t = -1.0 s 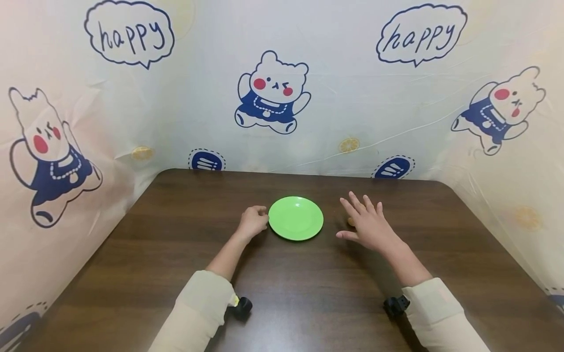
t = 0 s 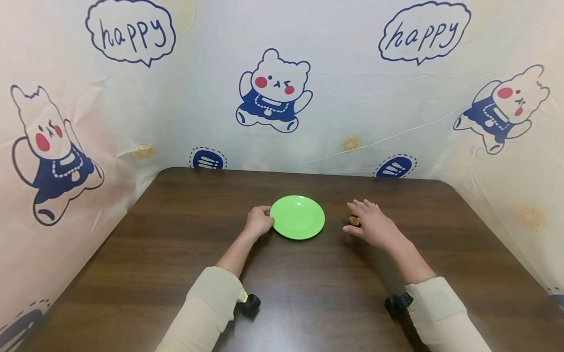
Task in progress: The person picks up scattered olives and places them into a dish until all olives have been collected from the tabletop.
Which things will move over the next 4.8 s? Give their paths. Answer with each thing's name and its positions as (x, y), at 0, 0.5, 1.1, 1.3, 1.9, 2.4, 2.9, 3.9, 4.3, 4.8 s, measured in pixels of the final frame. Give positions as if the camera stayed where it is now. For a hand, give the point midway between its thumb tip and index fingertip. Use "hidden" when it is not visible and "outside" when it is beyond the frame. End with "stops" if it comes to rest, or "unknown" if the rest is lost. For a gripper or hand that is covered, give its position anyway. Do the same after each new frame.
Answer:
tan olive: hidden hidden (371, 207) (371, 207) (372, 206) (371, 207) (371, 206) (371, 204) (366, 199) (348, 197)
right hand: (339, 217) (354, 206) (367, 198) (367, 199) (366, 203) (365, 203) (364, 204) (364, 201) (359, 197) (341, 195)

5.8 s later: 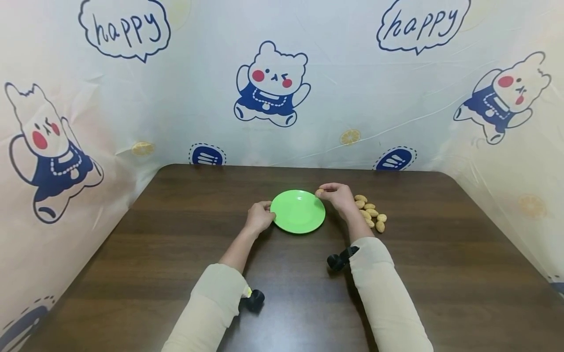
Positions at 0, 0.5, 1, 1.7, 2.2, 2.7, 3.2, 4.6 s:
tan olive: (319, 193) (307, 195) (294, 198) (283, 203) stops
right hand: (310, 191) (296, 194) (284, 196) (272, 203) (271, 204) (272, 203) (276, 202) (305, 198)

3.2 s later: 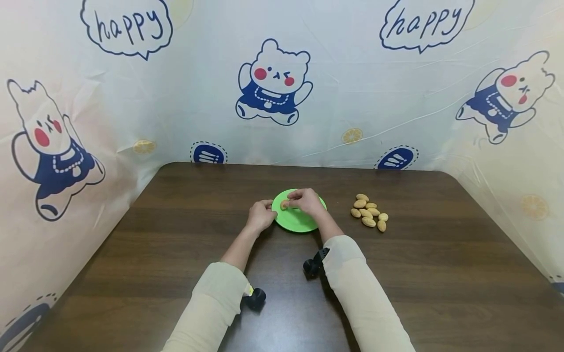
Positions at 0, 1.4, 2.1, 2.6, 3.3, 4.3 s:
right hand: (277, 201) (306, 197) (330, 195) (345, 193) (357, 190) (354, 196)

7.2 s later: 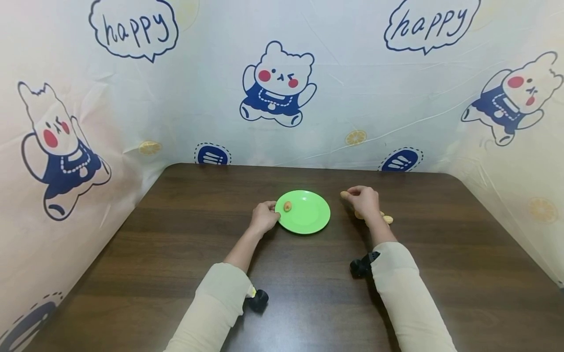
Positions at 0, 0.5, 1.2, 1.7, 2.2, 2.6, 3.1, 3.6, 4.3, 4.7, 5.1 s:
tan olive: (345, 195) (336, 195) (326, 195) (320, 196) (311, 197) (304, 198) (299, 199) stops
right hand: (338, 193) (328, 193) (319, 193) (311, 194) (302, 195) (295, 196) (290, 197) stops

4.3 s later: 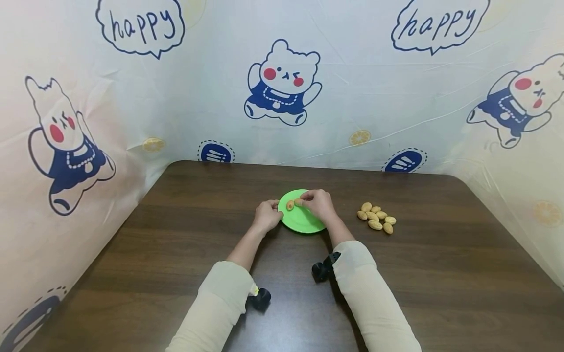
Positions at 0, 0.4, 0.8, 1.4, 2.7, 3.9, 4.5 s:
right hand: (290, 200) (291, 200) (292, 199) (298, 198) (346, 198) (366, 221) (365, 224)

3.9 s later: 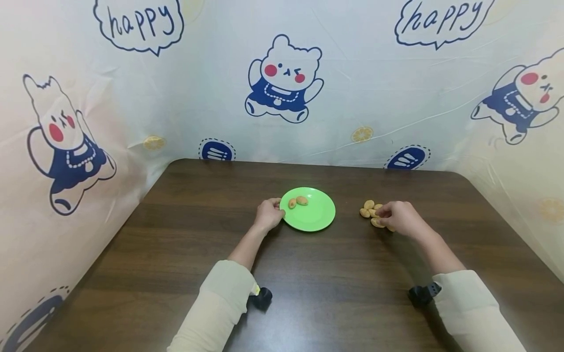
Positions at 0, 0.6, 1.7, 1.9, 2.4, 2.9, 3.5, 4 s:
tan olive: (378, 223) (377, 223) (376, 223) (375, 222) (372, 220) (365, 216) (356, 213) (348, 211)
right hand: (369, 219) (368, 222) (368, 223) (367, 222) (365, 219) (358, 217) (349, 214) (340, 213)

